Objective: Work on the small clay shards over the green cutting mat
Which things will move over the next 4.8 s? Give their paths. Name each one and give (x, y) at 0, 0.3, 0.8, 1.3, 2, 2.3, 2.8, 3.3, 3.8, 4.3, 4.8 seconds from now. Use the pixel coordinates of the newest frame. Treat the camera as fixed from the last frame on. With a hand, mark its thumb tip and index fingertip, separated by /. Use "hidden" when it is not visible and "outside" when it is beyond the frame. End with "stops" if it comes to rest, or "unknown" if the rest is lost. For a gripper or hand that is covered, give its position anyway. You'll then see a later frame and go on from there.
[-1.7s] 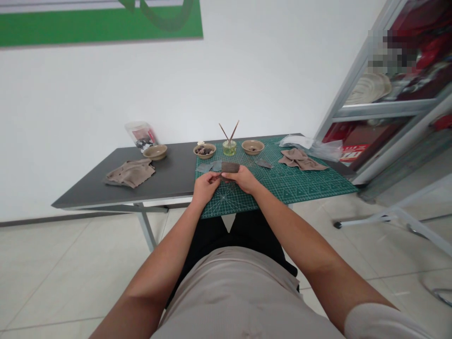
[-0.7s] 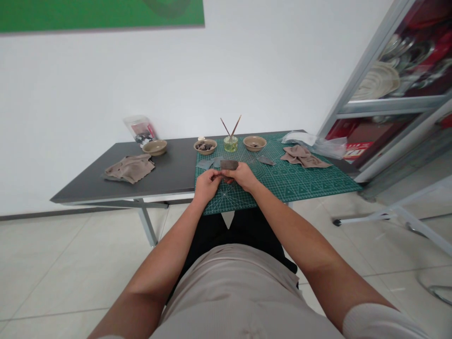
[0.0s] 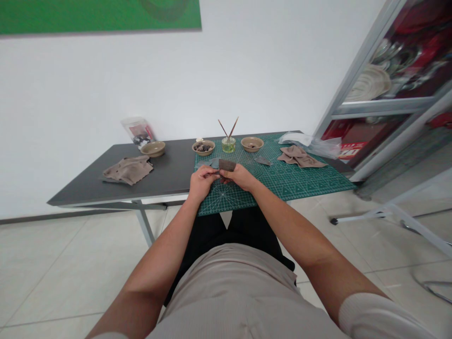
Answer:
gray-brown sandpaper sheet: (227, 168) (227, 167) (224, 169) (222, 171) (228, 167) (227, 174) (222, 172) (224, 177) stops
small dark brown clay shard: (215, 172) (215, 172) (214, 173) (215, 173) (216, 173) (215, 170) (205, 165) (220, 165) (229, 172) (226, 176) (228, 176)
left hand: (219, 175)/(218, 174) (217, 175)/(217, 174) (214, 176)/(218, 177) (215, 177)/(218, 178) (217, 176)/(217, 175) (216, 174)/(215, 174) (210, 169)/(208, 166) (220, 168)/(219, 169) (225, 180)/(224, 176) stops
right hand: (219, 172)/(218, 172) (218, 172)/(219, 173) (217, 173)/(219, 177) (213, 176)/(219, 179) (220, 170)/(221, 173) (233, 177)/(223, 172) (228, 172)/(224, 163) (226, 177)/(219, 163) (227, 176)/(225, 173) (224, 179)/(221, 178) (227, 179)/(224, 180)

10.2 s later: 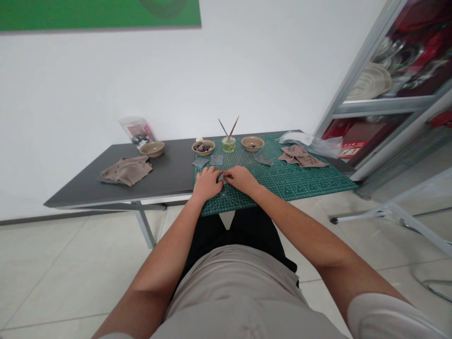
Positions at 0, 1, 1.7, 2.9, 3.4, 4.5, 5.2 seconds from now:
gray-brown sandpaper sheet: (222, 177) (224, 177) (222, 178) (222, 176) (225, 174) (233, 163) (244, 162)
small dark brown clay shard: (226, 174) (230, 178) (228, 178) (229, 176) (220, 171) (215, 166) (214, 171)
left hand: (222, 180)/(224, 173) (222, 180)/(224, 173) (222, 181)/(224, 173) (222, 181)/(224, 173) (222, 179)/(224, 166) (219, 168)/(217, 165) (221, 172)/(217, 170)
right hand: (226, 177)/(225, 180) (228, 180)/(229, 182) (227, 180)/(226, 182) (228, 180)/(225, 181) (225, 176)/(225, 169) (234, 167)/(235, 165) (241, 163)/(242, 160)

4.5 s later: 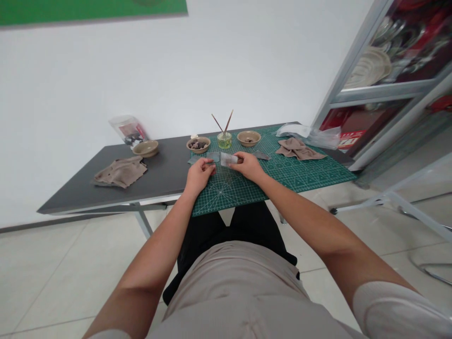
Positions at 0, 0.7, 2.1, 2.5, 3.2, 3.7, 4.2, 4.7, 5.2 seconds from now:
gray-brown sandpaper sheet: (229, 160) (240, 159) (227, 163) (223, 162) (222, 166) stops
left hand: (215, 166)/(213, 163) (217, 170)/(213, 168) stops
right hand: (230, 164)/(231, 162) (237, 160)/(238, 156) (223, 158)/(223, 161) (219, 158)/(223, 159) (215, 167)/(220, 164) (216, 167)/(224, 164) stops

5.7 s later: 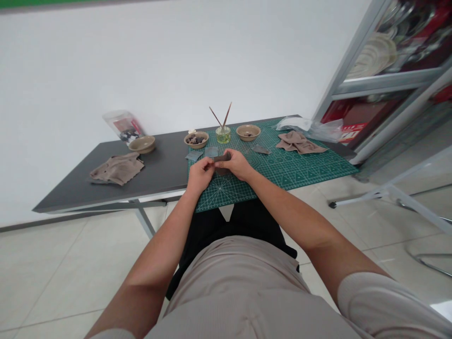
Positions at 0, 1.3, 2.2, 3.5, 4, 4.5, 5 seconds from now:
left hand: (214, 167)/(214, 168) (215, 163)/(213, 158) (213, 168)/(212, 171) (215, 170)/(214, 169) (216, 170)/(215, 169) (215, 169)/(215, 171) (216, 165)/(211, 163)
right hand: (215, 165)/(225, 160) (219, 157)/(220, 152) (214, 164)/(214, 163) (214, 166)/(221, 162) (214, 167)/(221, 163) (215, 167)/(221, 163) (217, 160)/(223, 158)

